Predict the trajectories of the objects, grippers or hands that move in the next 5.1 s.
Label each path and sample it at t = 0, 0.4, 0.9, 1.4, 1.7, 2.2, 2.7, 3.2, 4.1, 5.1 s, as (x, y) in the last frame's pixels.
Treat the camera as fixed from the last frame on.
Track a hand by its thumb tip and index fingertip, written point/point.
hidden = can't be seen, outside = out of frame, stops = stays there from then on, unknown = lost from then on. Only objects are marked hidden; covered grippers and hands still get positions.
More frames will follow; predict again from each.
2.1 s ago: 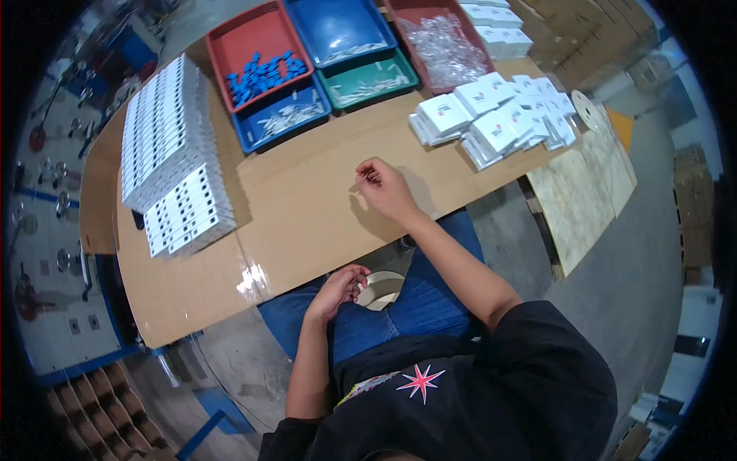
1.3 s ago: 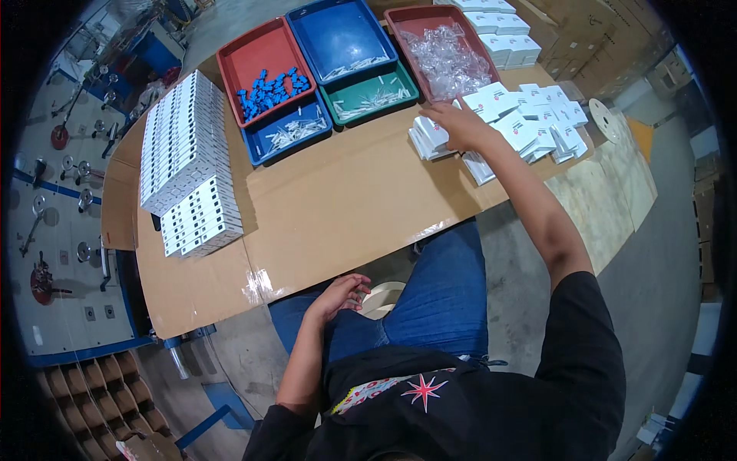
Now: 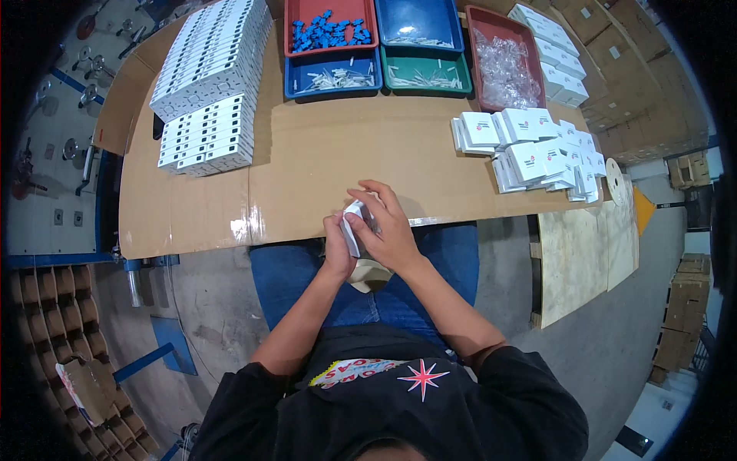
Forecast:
white square plastic socket base: (351, 228) (368, 242) (373, 242) (373, 247) (371, 250) (365, 245) (361, 235) (367, 235) (353, 228) (361, 237)
white square cover plate: (358, 226) hidden hidden hidden hidden (372, 244) (369, 235) (377, 232) (360, 227) (367, 237)
left hand: (330, 209)/(358, 206) (344, 207)/(380, 206) (352, 205)/(385, 208) (357, 205)/(389, 211) (346, 206)/(381, 208) (337, 205)/(386, 209) (322, 202)/(383, 193) (343, 194)/(379, 204) (378, 255)/(363, 192) (377, 255)/(372, 211)
right hand: (350, 217)/(356, 190) (352, 213)/(363, 215) (359, 213)/(371, 216) (359, 213)/(372, 218) (353, 212)/(367, 218) (370, 205)/(372, 216) (381, 211)/(371, 216) (378, 197)/(368, 209) (364, 203)/(357, 198) (377, 216)/(359, 207)

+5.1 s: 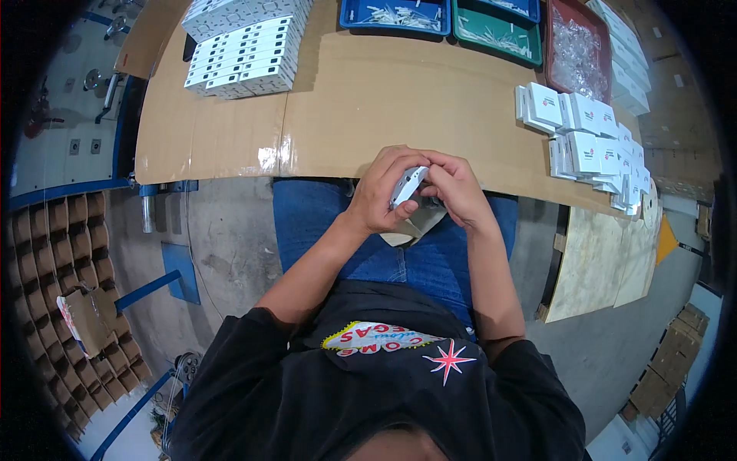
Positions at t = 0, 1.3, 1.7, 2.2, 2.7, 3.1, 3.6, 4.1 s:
white square plastic socket base: (407, 187) (390, 167) (395, 170) (391, 173) (381, 168) (382, 166) (395, 163) (408, 165)
white square cover plate: (412, 188) (400, 169) (405, 172) (400, 175) (389, 171) (389, 161) (402, 164) (415, 166)
left hand: (423, 211)/(423, 161) (381, 187)/(396, 138) (387, 188)/(398, 143) (381, 198)/(394, 143) (353, 173)/(385, 132) (350, 129)/(385, 130) (419, 185)/(380, 113) (426, 192)/(416, 133)
right hand: (425, 167)/(407, 154) (385, 191)/(383, 154) (384, 195)/(375, 163) (377, 200)/(373, 164) (381, 198)/(378, 150) (403, 203)/(405, 155) (411, 180)/(406, 152) (416, 180)/(422, 148)

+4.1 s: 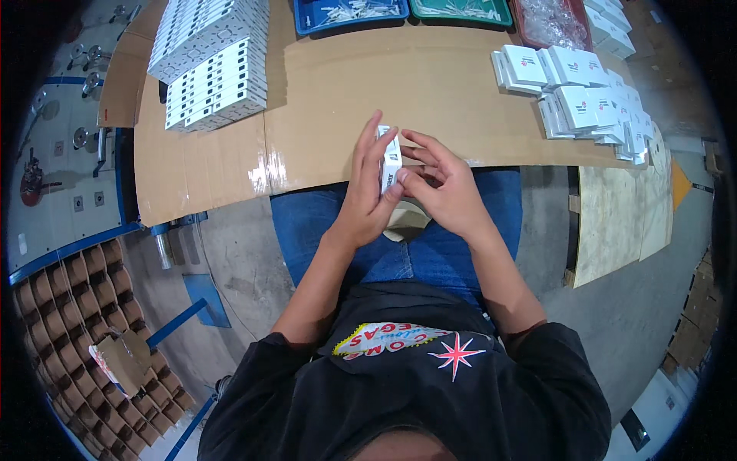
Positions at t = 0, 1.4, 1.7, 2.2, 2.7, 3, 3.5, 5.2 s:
white square plastic socket base: (389, 159) (383, 203) (380, 206) (359, 186) (346, 160) (348, 150) (357, 132) (363, 107)
white square cover plate: (396, 159) (392, 205) (389, 207) (385, 214) (408, 173) (420, 151) (440, 103) (444, 103)
left hand: (412, 183)/(390, 125) (413, 238)/(399, 169) (411, 232)/(396, 174) (389, 208)/(362, 155) (306, 146)/(337, 124) (331, 141)/(332, 120) (379, 155)/(335, 103) (378, 138)/(334, 98)
right hand: (401, 173)/(401, 138) (402, 180)/(386, 164) (395, 179)/(378, 166) (399, 191)/(378, 178) (435, 158)/(418, 137) (442, 144)/(428, 128) (439, 116)/(451, 82) (553, 31)/(555, 30)

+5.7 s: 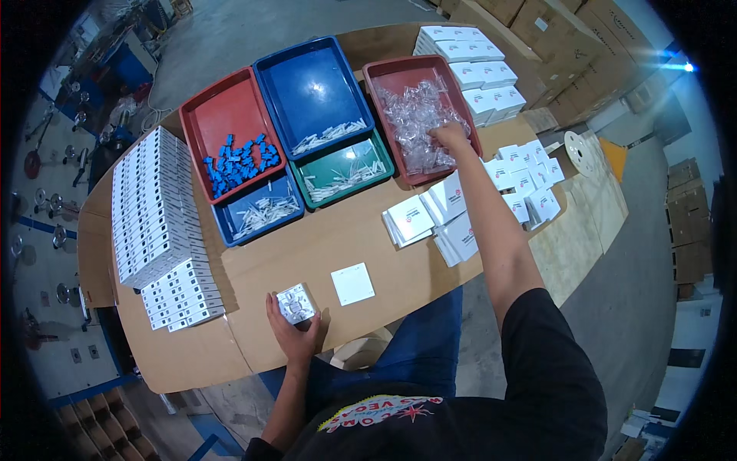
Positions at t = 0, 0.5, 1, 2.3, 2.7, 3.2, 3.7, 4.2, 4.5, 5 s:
small clear plastic bag: (435, 138) (436, 163) (364, 303) (345, 313) (341, 316) (332, 321) (324, 323) (310, 327) (304, 328) (299, 327)
left hand: (316, 315)/(273, 296) (311, 318)/(269, 303) (357, 305)/(362, 300) (342, 314)/(338, 317) (343, 323)/(325, 306) (342, 327)/(327, 305) (338, 325)/(322, 309) (323, 330)/(304, 313) (316, 330)/(296, 314) (313, 327)/(292, 311)
right hand: (424, 133)/(430, 136) (435, 163)/(441, 164) (374, 302)/(373, 294) (353, 308)/(348, 305) (356, 311)/(343, 310) (351, 314)/(340, 310) (352, 226)/(347, 219) (342, 175)/(338, 174) (344, 172)/(343, 172) (348, 160)/(348, 157)

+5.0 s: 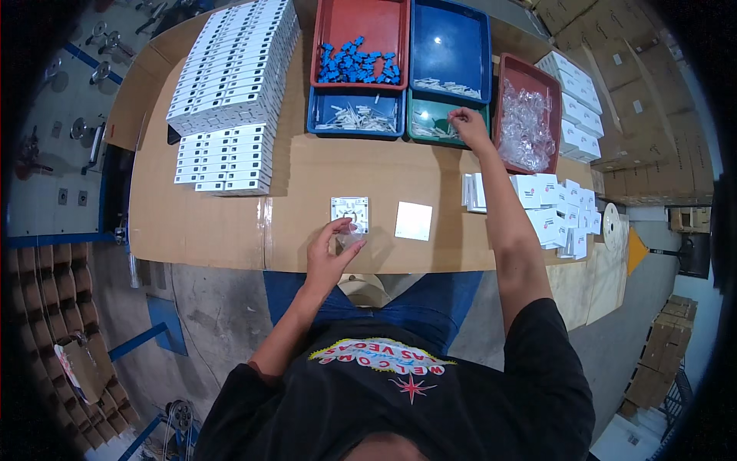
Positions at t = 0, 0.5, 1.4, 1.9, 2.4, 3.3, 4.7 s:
small clear plastic bag: (347, 237) (345, 235) (360, 244) (365, 284) (356, 274) (325, 236) (331, 232)
small white tube: hidden (439, 122) (392, 225) (378, 278) hidden hidden hidden
left hand: (360, 243)/(348, 219) (358, 241)/(346, 217) (376, 250)/(361, 224) (377, 287)/(373, 267) (370, 281)/(362, 261) (338, 234)/(322, 220) (343, 232)/(324, 217)
right hand: (448, 117)/(448, 115) (441, 123)/(438, 115) (399, 223)/(401, 217) (385, 282)/(385, 277) (397, 271)/(395, 268) (455, 81)/(451, 78) (437, 112)/(435, 109)

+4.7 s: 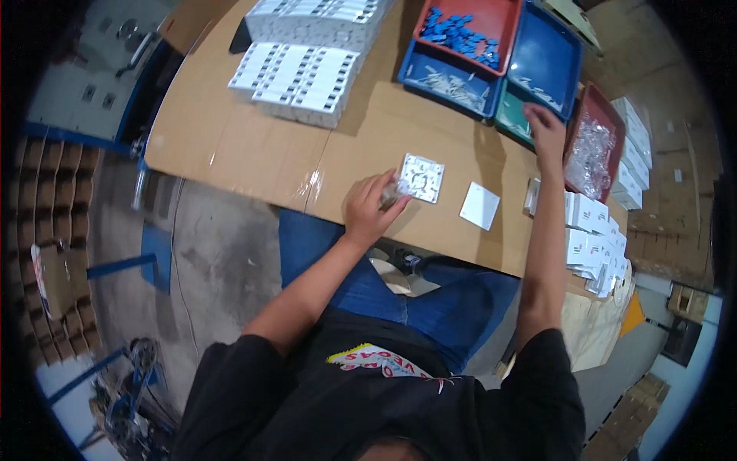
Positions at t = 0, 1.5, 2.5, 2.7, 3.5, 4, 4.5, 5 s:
small white tube: hidden hidden (479, 103) (482, 145) (403, 185) (484, 149) (540, 126) hidden
right hand: (525, 112)/(522, 109) (475, 113)/(472, 108) (481, 110)/(479, 100) (482, 151)/(480, 135) (404, 191)/(408, 184) (420, 184)/(420, 182) (528, 136)/(528, 132) (512, 124)/(512, 122)

